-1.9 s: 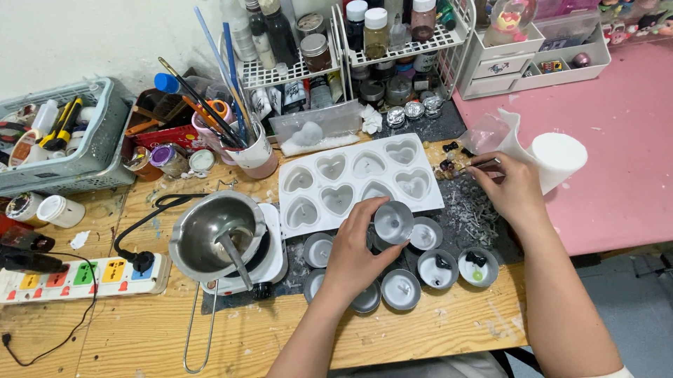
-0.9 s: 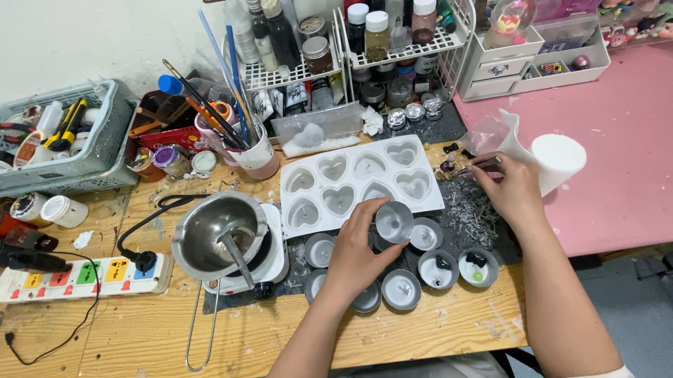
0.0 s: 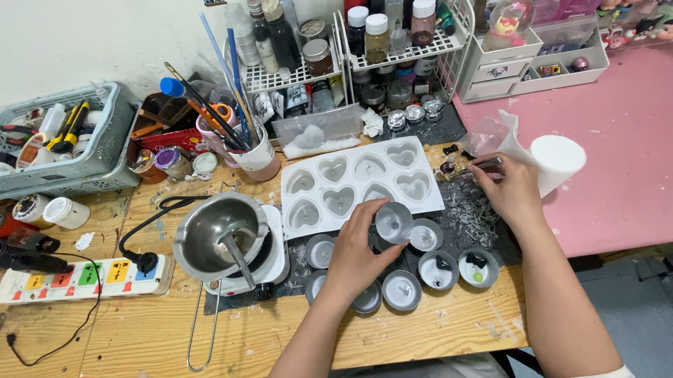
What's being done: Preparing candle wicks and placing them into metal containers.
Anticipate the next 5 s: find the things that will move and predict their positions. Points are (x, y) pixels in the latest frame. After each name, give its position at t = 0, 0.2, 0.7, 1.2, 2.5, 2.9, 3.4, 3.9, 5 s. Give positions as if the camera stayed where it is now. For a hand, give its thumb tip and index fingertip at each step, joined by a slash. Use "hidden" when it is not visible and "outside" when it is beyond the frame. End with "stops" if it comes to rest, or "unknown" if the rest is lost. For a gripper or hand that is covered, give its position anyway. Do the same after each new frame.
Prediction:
metal tweezers: (478, 166) (480, 166) (480, 168) (484, 167) (448, 218) (445, 225) (444, 226) (441, 228) (458, 212)
right hand: (473, 170)/(477, 164) (474, 169)/(479, 165) (476, 172)/(482, 165) (478, 171)/(482, 166) (444, 226)/(442, 214) (441, 236)/(435, 223) (442, 234)/(438, 222) (438, 236)/(433, 224) (447, 220)/(444, 210)

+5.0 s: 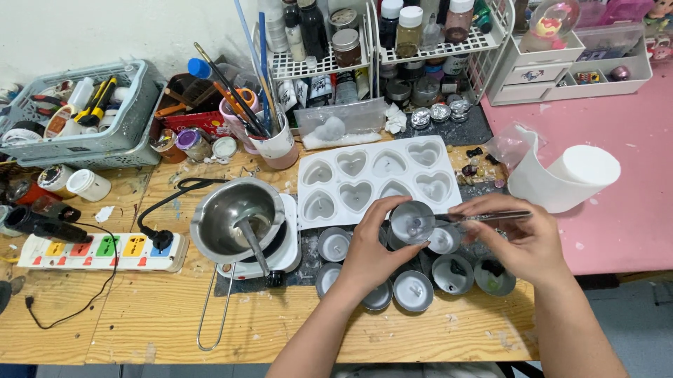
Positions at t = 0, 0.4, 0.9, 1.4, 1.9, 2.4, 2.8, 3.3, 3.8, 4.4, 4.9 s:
metal tweezers: (484, 216) (503, 191) (514, 203) (503, 206) (496, 200) (459, 217) (467, 212) (474, 206) (468, 216) (518, 170) (529, 154)
round metal candle tin: (412, 223) (424, 227) (475, 219) (485, 229) (480, 235) stops
round metal candle tin: (443, 238) (443, 238) (443, 238) (443, 238) (443, 238) (444, 236) (446, 233) (442, 221) (432, 221) (430, 224) (429, 227)
left hand: (424, 246)/(408, 200) (428, 250)/(421, 200) (443, 254)/(429, 204) (428, 259)/(429, 222) (425, 254)/(429, 223) (424, 252)/(426, 221) (433, 257)/(425, 214) (439, 253)/(421, 207) (437, 246)/(415, 202) stops
right hand: (472, 223)/(470, 213) (492, 200)/(484, 205) (488, 213)/(490, 207) (490, 217)/(500, 212) (477, 214)/(485, 204) (451, 224)/(457, 217) (456, 221)/(459, 213) (453, 211)/(462, 201) (443, 215)/(449, 205) (522, 156)/(503, 159) (525, 154)/(525, 153)

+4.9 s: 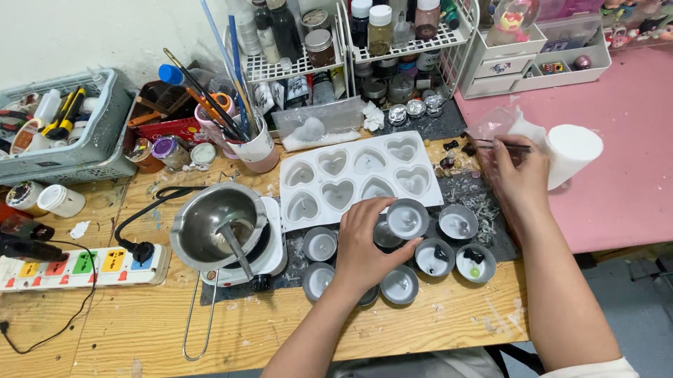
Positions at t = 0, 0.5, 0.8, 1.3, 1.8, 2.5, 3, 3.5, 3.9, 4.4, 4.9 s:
metal tweezers: (501, 145) (471, 143) (473, 141) (490, 148) (457, 213) (456, 211) (454, 209) (457, 206) (469, 201) (498, 141) (471, 150)
small black bow charm: (450, 145) (449, 145) (448, 150) (429, 159) (404, 216) stops
left hand: (416, 242)/(393, 201) (417, 245)/(393, 203) (416, 245)/(393, 204) (412, 239)/(388, 198) (413, 255)/(402, 206) (413, 258)/(403, 206) (414, 259)/(405, 207) (415, 257)/(405, 206) stops
right hand: (497, 145)/(497, 144) (464, 147)/(464, 137) (466, 142)/(467, 139) (485, 150)/(478, 147) (443, 225)/(433, 209) (449, 219)/(439, 211) (446, 218)/(434, 211) (447, 218)/(438, 210) (456, 211)/(448, 204) (492, 143)/(497, 137) (467, 150)/(470, 146)

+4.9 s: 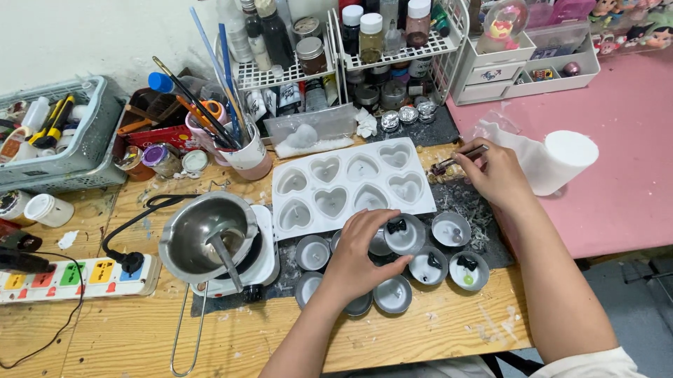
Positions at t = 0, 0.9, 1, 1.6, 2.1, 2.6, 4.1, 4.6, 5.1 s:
metal tweezers: (463, 158) (473, 152) (474, 153) (474, 156) (473, 155) (471, 164) (514, 196) (410, 287) (414, 283)
round metal candle tin: (404, 234) (404, 231) (406, 229) (418, 232) stops
small black bow charm: (395, 225) (398, 225) (400, 223) (414, 229) stops
left hand: (409, 261)/(396, 214) (408, 255)/(399, 211) (411, 252)/(401, 211) (420, 252)/(415, 216) (452, 297)/(418, 244) (448, 299)/(420, 258) (389, 268)/(376, 236) (377, 289)/(381, 272) (377, 292)/(381, 268)
right hand: (459, 158)/(462, 153) (472, 149)/(481, 149) (472, 151)/(480, 149) (471, 152)/(479, 150) (469, 153)/(475, 151) (465, 164)/(469, 161) (498, 193)/(488, 201) (398, 323)/(404, 280) (403, 323)/(400, 269)

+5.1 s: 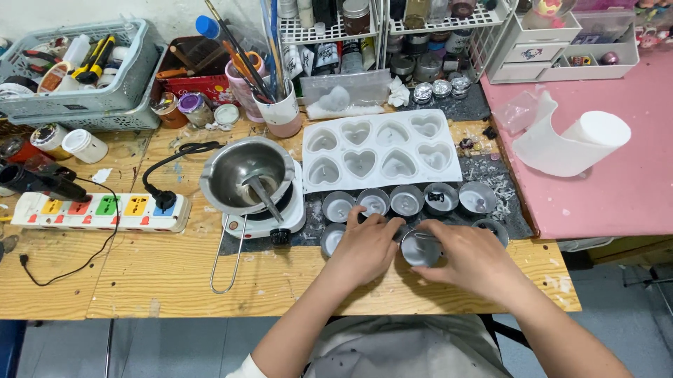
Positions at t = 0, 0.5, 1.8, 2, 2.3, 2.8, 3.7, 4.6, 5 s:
metal tweezers: (431, 236) (447, 191) (495, 129) (498, 130) (498, 130) (501, 130) (511, 138) (456, 182) (449, 191)
round metal candle tin: (421, 248) (425, 200) (411, 194) stops
small yellow bead: hidden hidden hidden hidden hidden hidden (450, 153) (401, 198) (403, 207)
left hand: (394, 244)/(398, 223) (419, 231)/(415, 177) (415, 219)/(406, 171) (414, 220)/(407, 173) (415, 220)/(408, 173) (415, 221)/(408, 174) stops
right hand: (417, 272)/(419, 223) (425, 229)/(417, 173) (487, 131)/(492, 127) (491, 129)/(498, 135) (491, 129)/(494, 130) (494, 129)/(501, 129) (499, 136)/(496, 138) (444, 189)/(441, 181) (440, 197)/(436, 191)

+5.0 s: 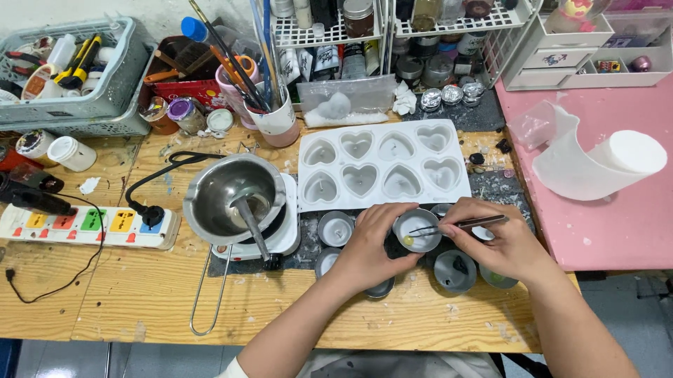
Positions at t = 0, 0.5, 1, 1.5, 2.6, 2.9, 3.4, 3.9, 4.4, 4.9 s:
metal tweezers: (460, 226) (460, 226) (460, 227) (484, 212) (494, 104) (491, 107) (494, 105) (518, 113) (490, 209) (467, 214)
right hand: (449, 231)/(445, 225) (450, 232)/(444, 226) (449, 234)/(443, 227) (466, 217)/(465, 209) (473, 113)/(489, 116) (472, 114)/(485, 114) (477, 112)/(490, 113) (494, 115)/(505, 121) (474, 211)/(478, 203) (455, 222)/(454, 205)

